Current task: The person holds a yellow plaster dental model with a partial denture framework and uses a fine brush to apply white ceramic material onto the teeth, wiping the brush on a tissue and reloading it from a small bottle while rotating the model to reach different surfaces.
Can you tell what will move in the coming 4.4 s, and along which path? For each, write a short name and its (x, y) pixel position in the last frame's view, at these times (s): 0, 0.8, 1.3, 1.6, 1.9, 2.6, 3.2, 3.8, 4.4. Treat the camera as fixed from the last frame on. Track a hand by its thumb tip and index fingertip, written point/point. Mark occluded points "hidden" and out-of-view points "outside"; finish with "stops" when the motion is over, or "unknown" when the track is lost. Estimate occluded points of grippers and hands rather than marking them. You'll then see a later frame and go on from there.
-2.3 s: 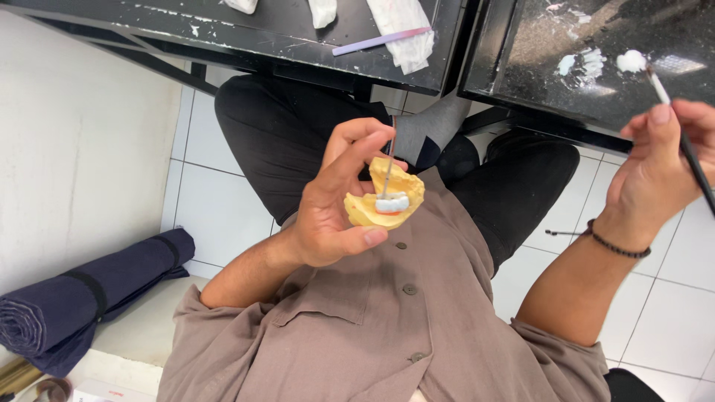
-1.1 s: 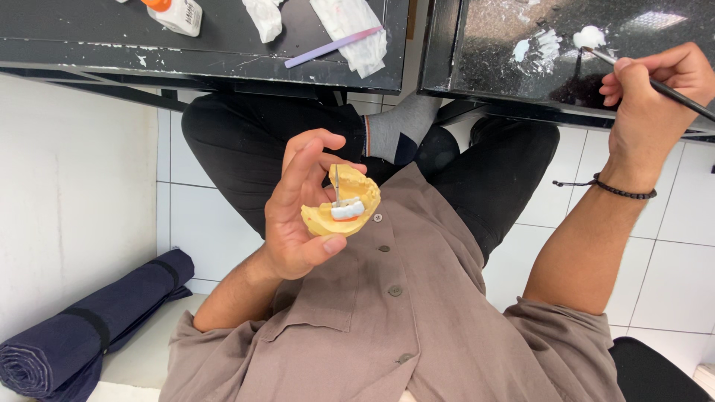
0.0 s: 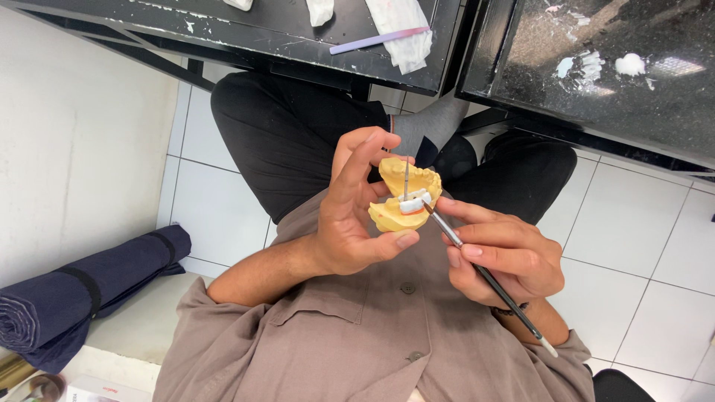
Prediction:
yellow plaster dental model: (406, 198) (405, 200) (405, 201) (400, 200) (381, 193) (385, 183) (411, 185) (415, 191) (415, 192)
fine black-handled brush: (489, 278) (490, 284) (492, 289) (578, 268) outside outside (614, 218) (504, 269) (506, 274)
left hand: (414, 235)/(380, 142) (415, 239)/(381, 140) (416, 241)/(384, 142) (406, 239)/(376, 144) (384, 225)/(352, 127) (389, 215)/(357, 117) (414, 217)/(382, 125) (424, 227)/(387, 133) (423, 230)/(389, 130)
right hand: (450, 241)/(472, 239) (449, 244)/(470, 240) (448, 247)/(468, 243) (560, 235)/(581, 226) outside (704, 71)/(705, 97) (589, 187)/(601, 184) (457, 227)/(479, 223) (457, 230)/(481, 227)

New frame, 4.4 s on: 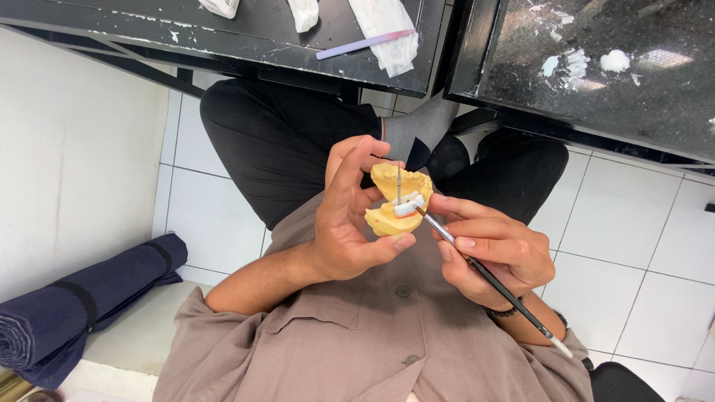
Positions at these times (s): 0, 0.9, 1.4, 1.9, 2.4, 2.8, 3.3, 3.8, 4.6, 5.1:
yellow plaster dental model: (400, 201) (400, 205) (399, 208) (401, 209) (403, 211) (403, 212) (403, 205) (403, 204) (392, 196) (351, 172)
fine black-handled brush: (492, 279) (480, 293) (477, 299) (481, 301) (496, 308) (484, 301) (477, 294) (475, 296) (655, 188) (638, 76)
left hand: (410, 238)/(371, 142) (413, 245)/(371, 151) (413, 249)/(367, 151) (414, 250)/(363, 151) (415, 254)/(353, 157) (412, 253)/(361, 149) (416, 246)/(357, 148) (416, 247)/(356, 147) (384, 228)/(357, 133) (327, 182)/(338, 115)
right hand: (444, 237)/(465, 233) (434, 250)/(458, 244) (434, 256)/(455, 251) (434, 258)/(458, 251) (448, 264)/(470, 258) (443, 265)/(466, 262) (437, 256)/(461, 252) (437, 256)/(459, 253) (645, 156)/(648, 142) unknown

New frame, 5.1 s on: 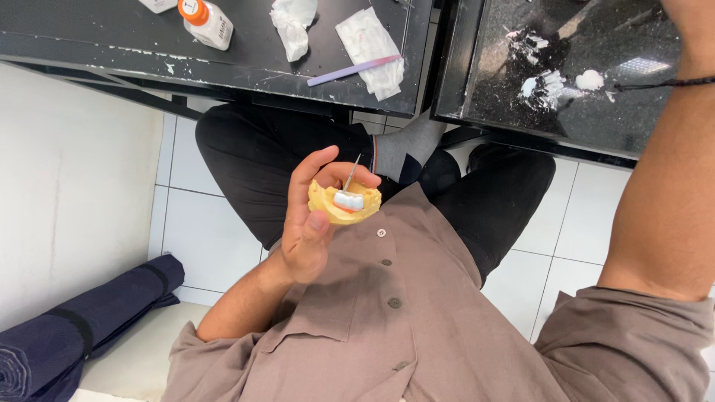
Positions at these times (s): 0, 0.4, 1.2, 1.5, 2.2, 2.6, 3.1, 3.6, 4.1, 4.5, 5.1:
yellow plaster dental model: (344, 202) (298, 172) (254, 179) (267, 186) (328, 237) (331, 240) (331, 240) (335, 243) (338, 247) (333, 236) (348, 209)
fine black-handled brush: (606, 107) (583, 15) (357, 72) (424, 112) (424, 281) (428, 296) (427, 299) (430, 301) (440, 294) (453, 281) (411, 237)
left hand: (321, 213)/(330, 149) (267, 180)/(284, 123) (216, 182)/(244, 126) (230, 176)/(278, 138) (325, 200)/(366, 220) (328, 203)/(371, 217) (327, 203)/(373, 217) (332, 206)/(376, 218) (339, 212)/(378, 225) (326, 197)/(375, 218) (317, 217)/(337, 179)

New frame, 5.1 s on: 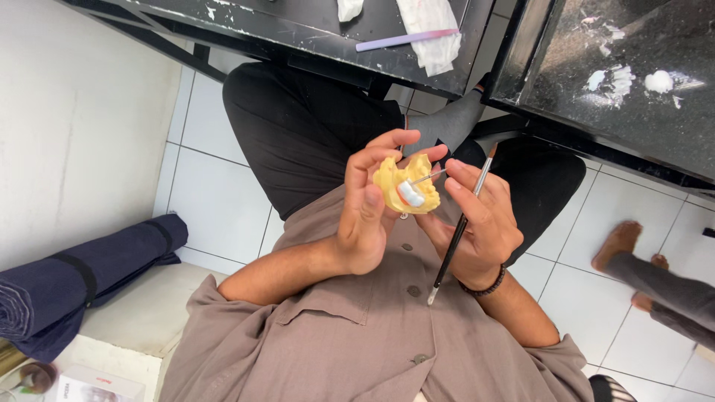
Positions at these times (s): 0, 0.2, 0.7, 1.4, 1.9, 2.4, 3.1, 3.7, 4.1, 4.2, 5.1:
yellow plaster dental model: (407, 186) (414, 185) (449, 223) (446, 235) (429, 202) (436, 202) (435, 201) (435, 204) (438, 209) stops
fine black-handled brush: (463, 224) (463, 225) (484, 236) (483, 239) (547, 262) (518, 284) (511, 289) (512, 291) (521, 295) (523, 298) (588, 288)
left hand: (373, 191)/(396, 153) (387, 197)/(399, 159) (437, 265)/(438, 191) (442, 280)/(460, 208) (430, 246)/(419, 163) (443, 242)/(436, 166) (446, 241)/(436, 174) (442, 244)/(436, 168) (439, 249)/(436, 172) (437, 251)/(436, 171) (435, 243)/(468, 242)
right hand: (411, 203)/(451, 180) (414, 198)/(455, 178) (438, 223)/(476, 194) (431, 238)/(464, 196) (559, 284)/(539, 223) (478, 242)/(502, 239) (467, 243)/(488, 240) (471, 246)/(493, 243) (483, 249)/(503, 248) (487, 253)/(508, 251) (497, 246)/(521, 261)

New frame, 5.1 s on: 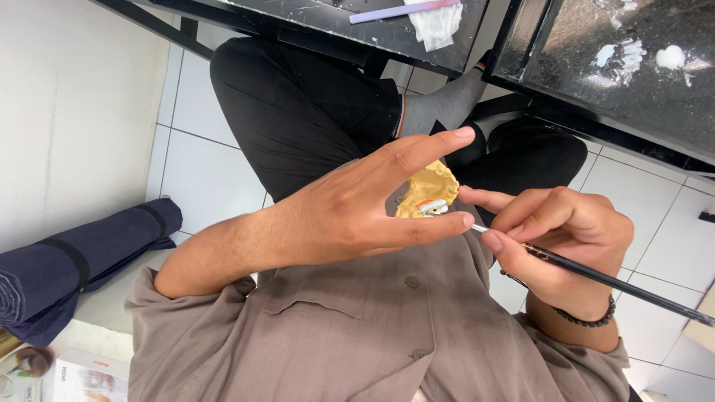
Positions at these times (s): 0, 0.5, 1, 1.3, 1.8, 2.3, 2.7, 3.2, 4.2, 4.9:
yellow plaster dental model: (429, 193) (430, 195) (430, 195) (430, 195) (431, 196) (435, 217) (430, 195) (433, 196) (430, 198) (433, 202)
fine black-handled brush: (587, 272) (582, 283) (582, 283) (580, 285) (580, 287) (566, 284) (519, 283) (514, 288) (504, 292) (510, 292)
left hand: (427, 225)/(461, 224) (432, 226)/(464, 227) (433, 229)/(465, 229) (438, 232)/(465, 229) (435, 231)/(464, 231) (426, 257)/(450, 190) (430, 238)/(429, 157) (437, 238)/(432, 163) (440, 238)/(438, 173) (437, 241)/(437, 167)
right hand: (493, 228)/(517, 245) (486, 229)/(507, 244) (489, 230)/(508, 245) (490, 230)/(508, 243) (489, 229)/(508, 243) (524, 233)/(550, 236) (480, 238)/(506, 240) (475, 237)/(498, 241) (467, 246)/(490, 246) (469, 244)/(491, 243)

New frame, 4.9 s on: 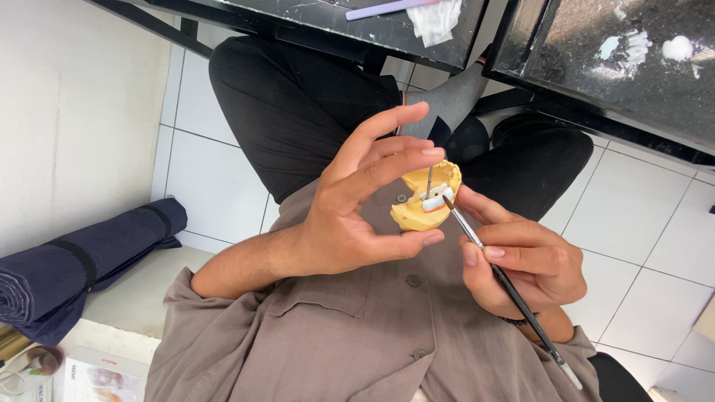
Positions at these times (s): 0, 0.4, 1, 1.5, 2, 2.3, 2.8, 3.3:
yellow plaster dental model: (429, 198) (416, 231) (405, 244) (404, 245) (429, 214) (434, 211) stops
fine black-handled brush: (511, 290) (577, 265) (564, 252) (567, 251) (544, 282) (523, 293) (523, 306) (523, 307)
left hand: (434, 238)/(433, 161) (400, 268)/(443, 203) (386, 280)/(443, 237) (387, 284)/(445, 239) (417, 258)/(447, 183) (429, 253)/(444, 169) (434, 250)/(449, 184) (435, 251)/(454, 179)
right hand: (468, 240)/(491, 240) (514, 242)/(535, 242) (480, 251)/(503, 249) (479, 251)/(503, 250) (498, 249)/(524, 247) (488, 257)/(508, 249) (479, 255)/(501, 251) (475, 256)/(498, 252)

